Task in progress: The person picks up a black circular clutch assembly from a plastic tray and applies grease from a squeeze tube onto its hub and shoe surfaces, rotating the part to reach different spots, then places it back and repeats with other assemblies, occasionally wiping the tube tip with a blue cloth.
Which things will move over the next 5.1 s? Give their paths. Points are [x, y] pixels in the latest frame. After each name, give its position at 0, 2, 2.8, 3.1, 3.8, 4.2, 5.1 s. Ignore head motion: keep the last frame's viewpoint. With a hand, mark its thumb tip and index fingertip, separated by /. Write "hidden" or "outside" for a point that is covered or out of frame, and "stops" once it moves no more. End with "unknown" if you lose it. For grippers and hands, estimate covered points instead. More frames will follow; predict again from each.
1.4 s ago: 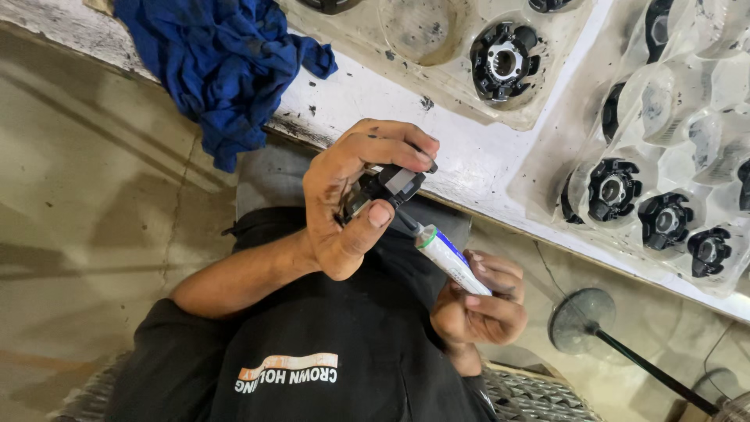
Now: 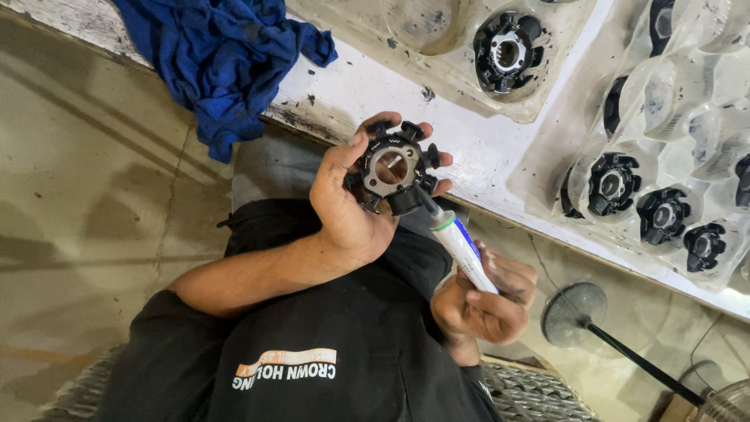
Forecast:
white and blue squeeze tube: [461, 249] [515, 256] [485, 263] [480, 262] [479, 262] [481, 262] [486, 252]
black circular clutch assembly: [391, 168] hidden [423, 2] stops
black circular clutch assembly: hidden hidden [465, 183] [455, 189] [458, 168] [455, 164] [434, 162]
right hand: [452, 286]/[481, 294] [526, 278]/[539, 292] [498, 277]/[515, 303] [490, 273]/[506, 302] [464, 317]/[492, 306] [465, 307]/[491, 306] [494, 264]/[502, 297]

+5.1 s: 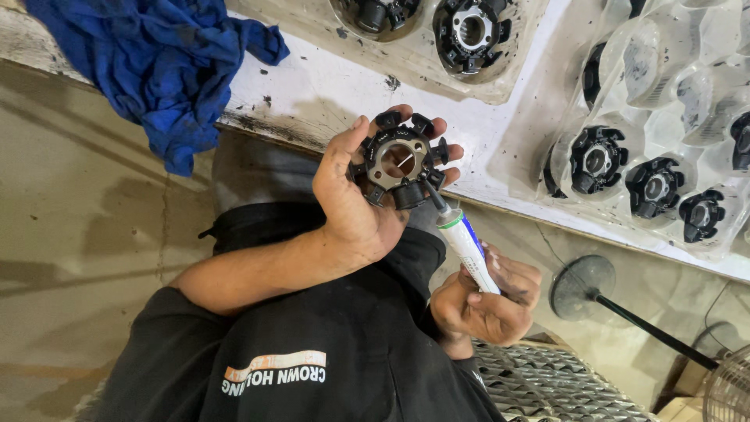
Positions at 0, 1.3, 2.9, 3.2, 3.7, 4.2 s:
white and blue squeeze tube: [465, 246] [452, 245] [479, 200] [435, 166] [261, 113] [274, 128]
blue cloth: [158, 64] [158, 64] [158, 64] [158, 64] [155, 39] [195, 51]
black circular clutch assembly: [398, 159] [384, 149] hidden hidden hidden hidden
left hand: [356, 121]/[406, 112] [331, 119]/[386, 96] [397, 5]/outside [278, 60]/[275, 21] [152, 105]/[133, 90] [202, 121]/[164, 115]
right hand: [475, 258]/[485, 291] [455, 257]/[468, 290] [494, 222]/[511, 229] [450, 186]/[472, 194] [292, 131]/[307, 131] [294, 141]/[317, 137]

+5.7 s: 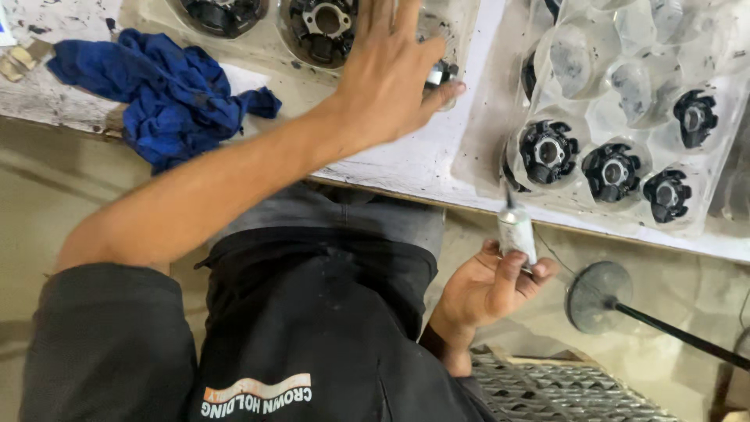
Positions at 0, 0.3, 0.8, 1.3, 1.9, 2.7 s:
white and blue squeeze tube: [516, 234] [516, 238] [437, 256] [428, 259] [428, 259] [443, 252]
black circular clutch assembly: [436, 70] [408, 174] [332, 165] [331, 188] [338, 174] [334, 166]
left hand: [459, 92]/[428, 57] [405, 195]/[404, 136] [311, 178]/[353, 138] [350, 209]/[371, 156] [345, 181]/[373, 154] [289, 147]/[339, 126]
right hand: [522, 257]/[538, 265] [519, 262]/[534, 267] [446, 268]/[478, 292] [438, 267]/[465, 297] [436, 259]/[459, 296] [448, 261]/[469, 294]

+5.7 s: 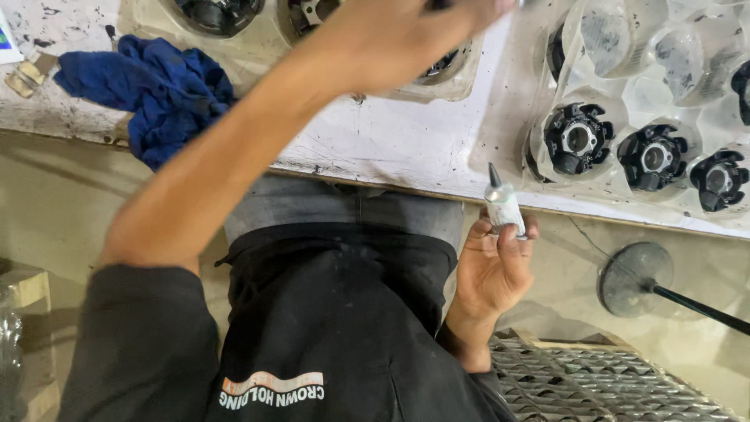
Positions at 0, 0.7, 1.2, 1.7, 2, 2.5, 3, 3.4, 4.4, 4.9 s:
white and blue squeeze tube: [504, 210] [470, 246] [458, 255] [457, 256] [456, 256] [467, 252] [466, 254] [465, 253] [447, 151] [442, 161]
black circular clutch assembly: [443, 4] [391, 156] [389, 190] [397, 170] [396, 166] [383, 164] [390, 173] [391, 172] [425, 27] outside
left hand: [494, 15]/[476, 8] [347, 161]/[389, 116] [383, 201]/[407, 156] [383, 175]/[407, 148] [379, 173]/[403, 146] [328, 138]/[372, 119] [342, 143]/[382, 128] [346, 139]/[385, 129] unknown
right hand: [513, 230]/[532, 225] [475, 258]/[522, 280] [474, 259]/[502, 295] [474, 263]/[494, 296] [471, 258]/[492, 296] [474, 258]/[502, 297] [488, 265]/[503, 297] [488, 256]/[502, 295] [451, 168]/[468, 191] [442, 176]/[458, 200]

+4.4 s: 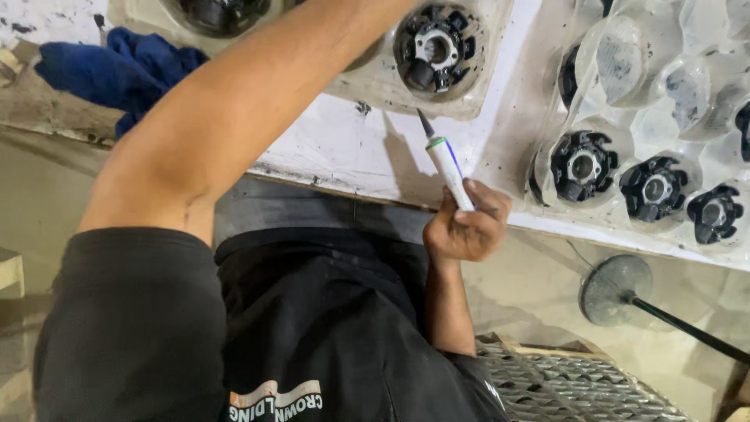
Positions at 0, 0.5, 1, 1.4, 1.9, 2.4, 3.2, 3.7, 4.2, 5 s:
white and blue squeeze tube: [449, 171] [443, 181] [440, 182] [471, 201] [447, 251] [432, 280] [432, 280] [439, 277] [443, 273] [435, 260]
black circular clutch assembly: [438, 46] outside stops
black circular clutch assembly: hidden hidden hidden [320, 54] [297, 182] [318, 228] [336, 209] [335, 199] [352, 192] [345, 178]
right hand: [451, 189]/[467, 215] [442, 196]/[457, 223] [442, 198]/[457, 223] [472, 223]/[495, 238] [456, 263]/[477, 243] [448, 299]/[475, 324] [441, 281]/[469, 321] [447, 283]/[475, 318] [458, 275]/[477, 318] [448, 268]/[474, 307]

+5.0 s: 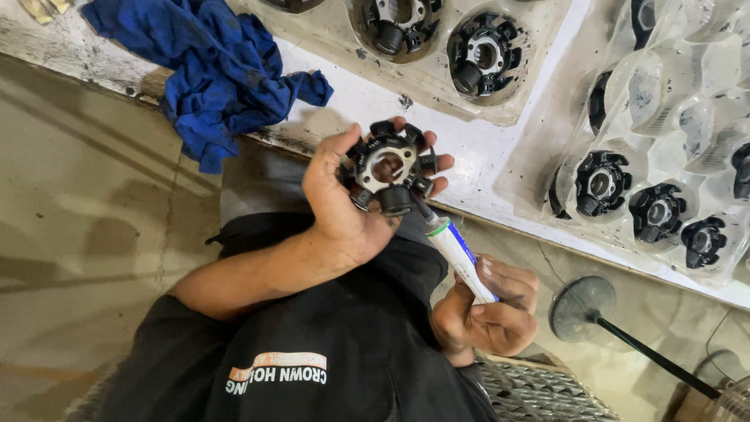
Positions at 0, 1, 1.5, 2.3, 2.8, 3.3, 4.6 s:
white and blue squeeze tube: [458, 257] [437, 179] [425, 193] [444, 190] [449, 271] [429, 275] [446, 269]
black circular clutch assembly: hidden hidden hidden [351, 96] [367, 186] [361, 204] [364, 175]
right hand: [470, 265]/[492, 304] [435, 192]/[450, 219] [417, 210]/[436, 227] [450, 204]/[469, 227] [454, 279]/[484, 301] [441, 277]/[461, 313] [454, 273]/[474, 309]

